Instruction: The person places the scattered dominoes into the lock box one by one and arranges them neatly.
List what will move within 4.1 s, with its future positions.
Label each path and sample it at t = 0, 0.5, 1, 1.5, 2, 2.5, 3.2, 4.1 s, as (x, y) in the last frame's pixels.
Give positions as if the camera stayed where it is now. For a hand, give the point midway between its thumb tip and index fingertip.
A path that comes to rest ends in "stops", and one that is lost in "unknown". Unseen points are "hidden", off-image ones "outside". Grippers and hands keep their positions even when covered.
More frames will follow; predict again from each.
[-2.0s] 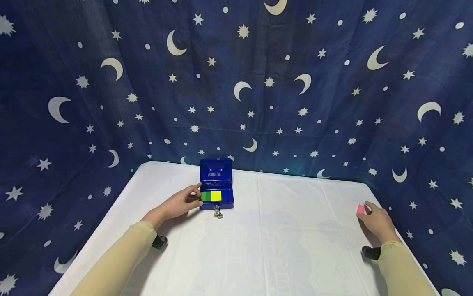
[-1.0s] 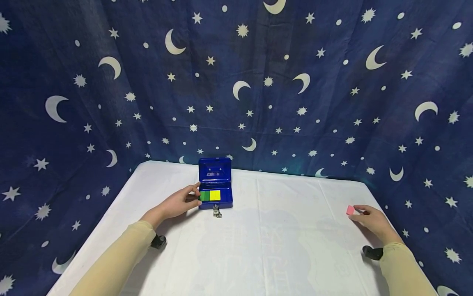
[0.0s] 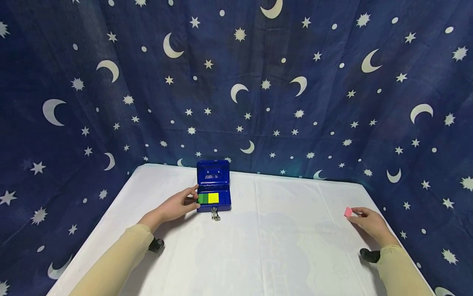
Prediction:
pink domino: (348, 212) (348, 212) (348, 212) (344, 211) (334, 204) (322, 199) (310, 196) (293, 192)
right hand: (354, 216) (355, 216) (354, 216) (351, 212) (339, 206) (326, 202) (314, 198) (296, 194)

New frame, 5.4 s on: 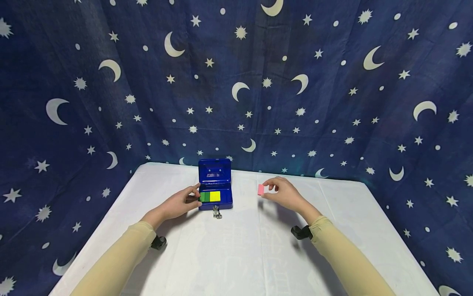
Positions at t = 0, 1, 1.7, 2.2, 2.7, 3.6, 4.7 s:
pink domino: (261, 190) (240, 190) (229, 190) (224, 191) (222, 193) stops
right hand: (264, 192) (244, 191) (231, 191) (226, 192) stops

